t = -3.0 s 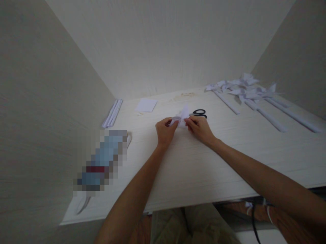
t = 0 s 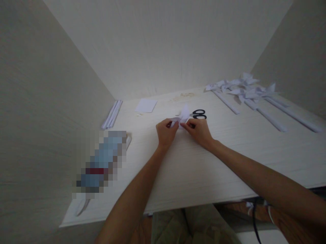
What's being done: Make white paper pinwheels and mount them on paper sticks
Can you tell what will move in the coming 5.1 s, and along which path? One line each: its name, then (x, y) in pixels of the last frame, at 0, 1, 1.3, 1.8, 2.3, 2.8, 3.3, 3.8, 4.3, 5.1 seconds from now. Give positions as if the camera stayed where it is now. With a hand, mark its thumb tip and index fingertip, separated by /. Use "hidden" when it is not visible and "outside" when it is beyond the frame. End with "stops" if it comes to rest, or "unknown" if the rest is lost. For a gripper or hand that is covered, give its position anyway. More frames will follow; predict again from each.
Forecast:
right hand: (181, 123)/(189, 131) (183, 122)/(186, 127) (184, 122)/(186, 126) (183, 125)/(182, 129) (181, 125)/(183, 128) (183, 123)/(183, 126) (184, 123)/(183, 125) (184, 123)/(186, 129) (184, 123)/(186, 128) (185, 121)/(185, 126)

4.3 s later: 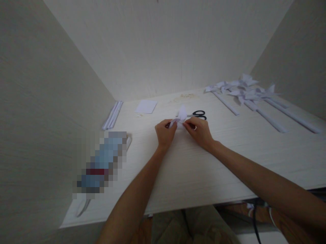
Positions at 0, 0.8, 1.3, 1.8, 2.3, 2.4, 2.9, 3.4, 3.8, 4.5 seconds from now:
left hand: (176, 123)/(177, 121) (176, 122)/(178, 121) (176, 122)/(178, 121) (176, 122)/(178, 122) (176, 121)/(177, 125) (177, 121)/(178, 124) (176, 121)/(176, 127) (177, 122)/(175, 129) (178, 122)/(175, 131) (177, 121)/(179, 123)

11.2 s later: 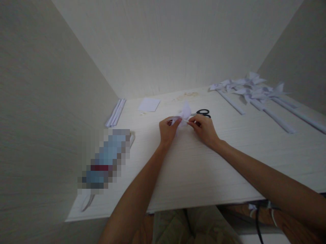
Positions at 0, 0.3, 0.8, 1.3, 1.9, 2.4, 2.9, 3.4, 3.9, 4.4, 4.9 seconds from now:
left hand: (181, 119)/(181, 119) (181, 119)/(182, 119) (181, 119)/(182, 119) (182, 120)/(182, 120) (181, 120)/(182, 121) (181, 121)/(182, 123) (182, 121)/(183, 121) (182, 121)/(183, 121) (181, 121)/(182, 124) stops

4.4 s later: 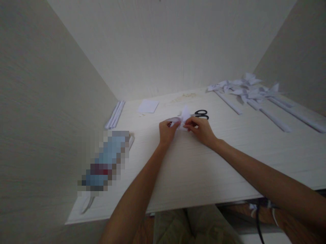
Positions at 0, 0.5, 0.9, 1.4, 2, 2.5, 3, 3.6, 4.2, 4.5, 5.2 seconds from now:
left hand: (180, 122)/(180, 126) (180, 122)/(180, 125) (180, 122)/(179, 127) (180, 122)/(178, 128) (179, 121)/(179, 126) (178, 121)/(178, 124) (178, 121)/(178, 123) (178, 121)/(178, 121) (179, 117)/(179, 123) (182, 119)/(182, 121) (182, 122)/(181, 119)
right hand: (184, 125)/(185, 127) (183, 125)/(185, 125) (183, 126)/(183, 126) (183, 126)/(183, 126) (183, 126)/(182, 124) (184, 127)/(181, 122) (184, 126)/(182, 123) (184, 126)/(183, 123) (186, 120)/(187, 119) stops

